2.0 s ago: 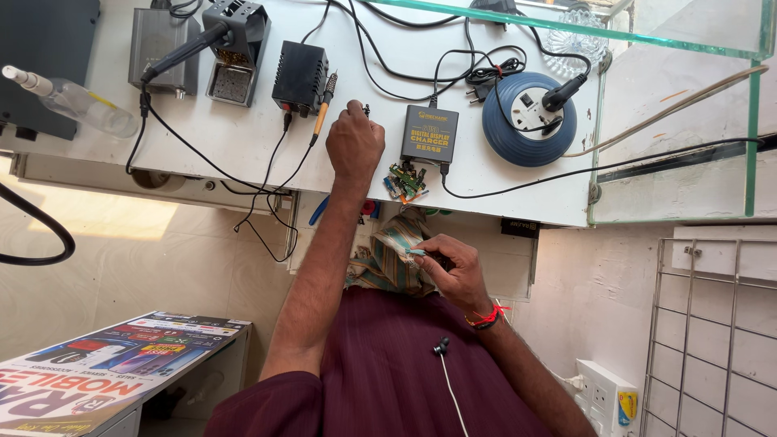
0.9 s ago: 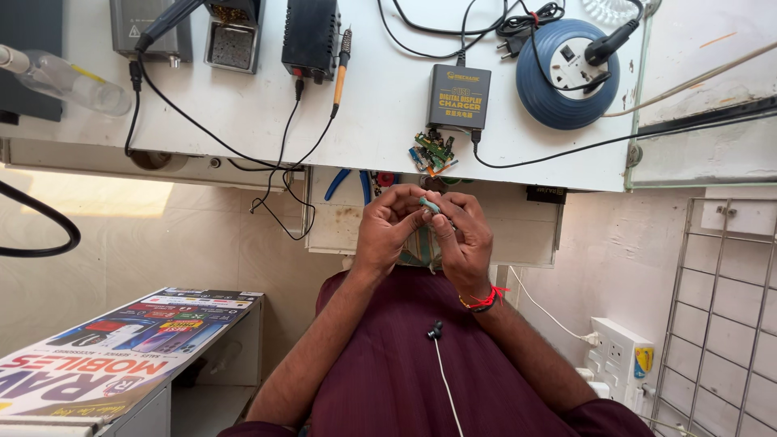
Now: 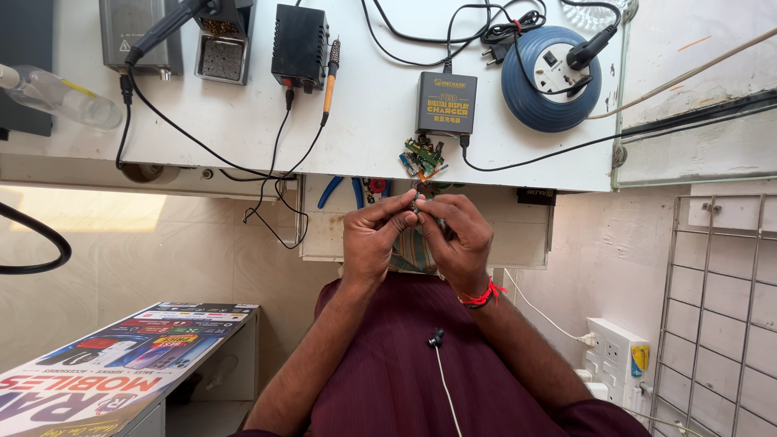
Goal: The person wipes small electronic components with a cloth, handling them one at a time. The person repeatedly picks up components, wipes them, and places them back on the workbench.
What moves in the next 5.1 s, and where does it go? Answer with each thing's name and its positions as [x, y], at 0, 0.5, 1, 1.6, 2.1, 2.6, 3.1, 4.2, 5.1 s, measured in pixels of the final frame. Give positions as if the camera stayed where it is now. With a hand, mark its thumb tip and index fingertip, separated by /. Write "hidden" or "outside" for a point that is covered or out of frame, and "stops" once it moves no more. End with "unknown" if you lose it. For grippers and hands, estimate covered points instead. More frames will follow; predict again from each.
small dark circuit board: [415, 204] [410, 200] [402, 191] [408, 196] [413, 203] [410, 186] [417, 190] [413, 195] [399, 195]
left hand: [412, 215]/[410, 192] [411, 212]/[410, 188] [403, 207]/[400, 183] [407, 207]/[404, 184] [411, 211]/[410, 190] [406, 200]/[403, 176] [415, 209]/[412, 185] [412, 209]/[407, 187] [401, 208]/[398, 185]
right hand: [421, 211]/[421, 203] [419, 207]/[421, 201] [412, 201]/[410, 191] [414, 205]/[413, 193] [420, 205]/[421, 198] [412, 224]/[414, 219] [424, 199]/[422, 194] [419, 203]/[420, 199] [412, 200]/[412, 195]

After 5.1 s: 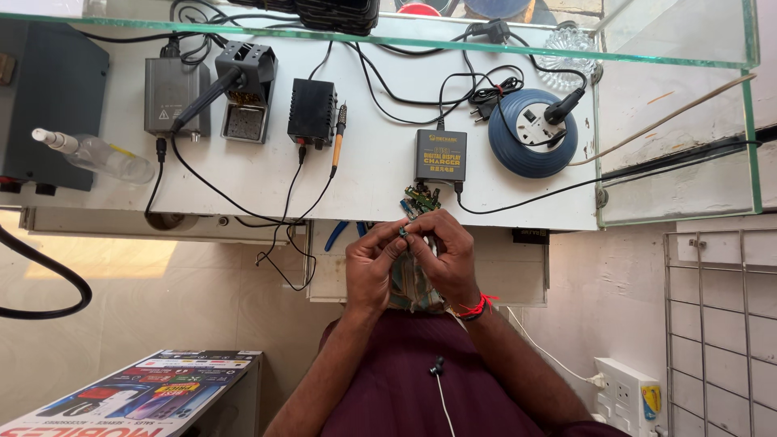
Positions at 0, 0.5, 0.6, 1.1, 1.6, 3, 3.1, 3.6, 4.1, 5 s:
striped cloth: [410, 282] [407, 282] [413, 279] [408, 278] [400, 278] [405, 278] [394, 277] [372, 289] [369, 284] [412, 280]
small dark circuit board: [403, 231] [397, 229] [396, 229] [396, 228] [383, 220] [330, 222] [349, 226] [358, 235] [366, 234] [408, 241]
left hand: [405, 242]/[402, 222] [397, 235]/[395, 216] [397, 237]/[395, 218] [394, 236]/[391, 218] [381, 226]/[379, 208] [325, 228]/[324, 209] [348, 235]/[348, 213] [357, 242]/[357, 223] [363, 241]/[364, 220] [407, 251]/[407, 237]
right hand: [415, 235]/[415, 230] [402, 250]/[403, 234] [408, 249]/[406, 236] [411, 244]/[404, 234] [407, 250]/[401, 241] [442, 241]/[434, 242] [414, 243]/[410, 237] [373, 268]/[370, 257] [374, 258]/[372, 249] [415, 246]/[419, 242]

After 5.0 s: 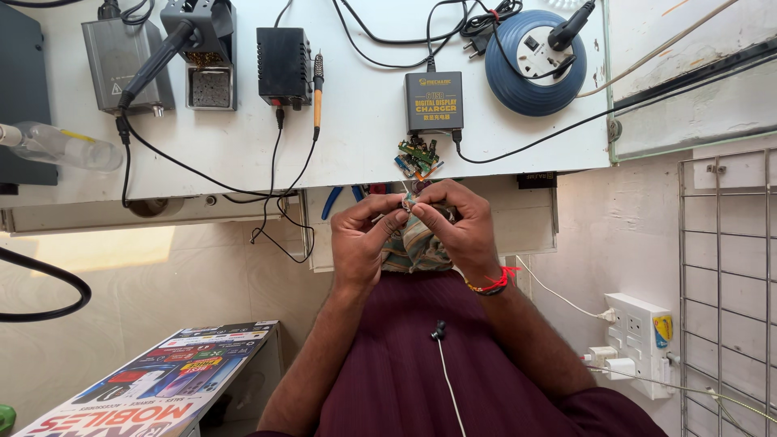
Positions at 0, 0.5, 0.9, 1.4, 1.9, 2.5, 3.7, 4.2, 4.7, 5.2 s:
striped cloth: [415, 245] [419, 246] [424, 241] [423, 249] [419, 251] [420, 248] [405, 250] [405, 235] [422, 238] [488, 253]
small dark circuit board: [407, 204] [416, 208] [411, 215] [414, 218] [410, 217] [417, 215] [400, 225] [395, 157] [407, 156] [407, 156]
left hand: [407, 215]/[404, 199] [413, 216]/[412, 202] [406, 223]/[408, 211] [420, 238]/[416, 203] [417, 230]/[414, 200] [415, 234]/[416, 205] [396, 250]/[397, 221] [400, 179]/[393, 140] [382, 190]/[380, 177] [449, 286]/[448, 229]
right hand: [415, 208]/[419, 203] [423, 207]/[424, 200] [434, 207]/[429, 203] [421, 211]/[420, 204] [420, 218]/[419, 215] [428, 212]/[419, 214] [407, 217]/[406, 213] [438, 227]/[436, 222] [442, 246]/[445, 251] [694, 344]/[670, 351]

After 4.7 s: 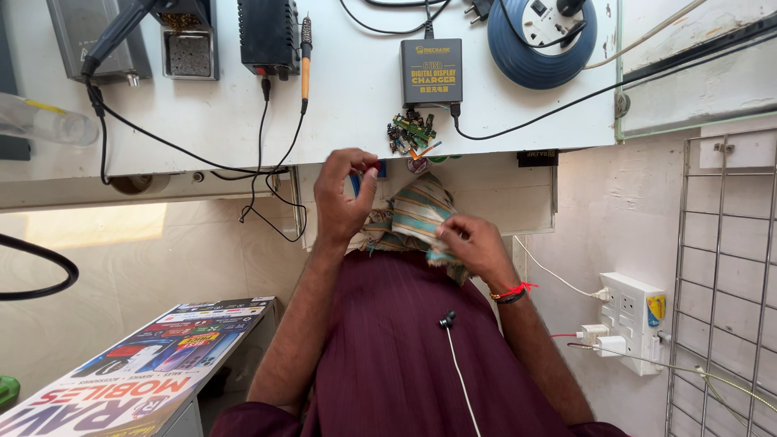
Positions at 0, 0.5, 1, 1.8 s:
striped cloth: [415, 222] [482, 239] [435, 230] [434, 230]
left hand: [374, 173]/[372, 159] [442, 271]/[443, 213] [445, 246]/[432, 235] [430, 213]/[421, 220]
right hand: [436, 230]/[439, 236] [691, 337]/[665, 343] [424, 214]/[423, 219] [431, 226]/[418, 213]

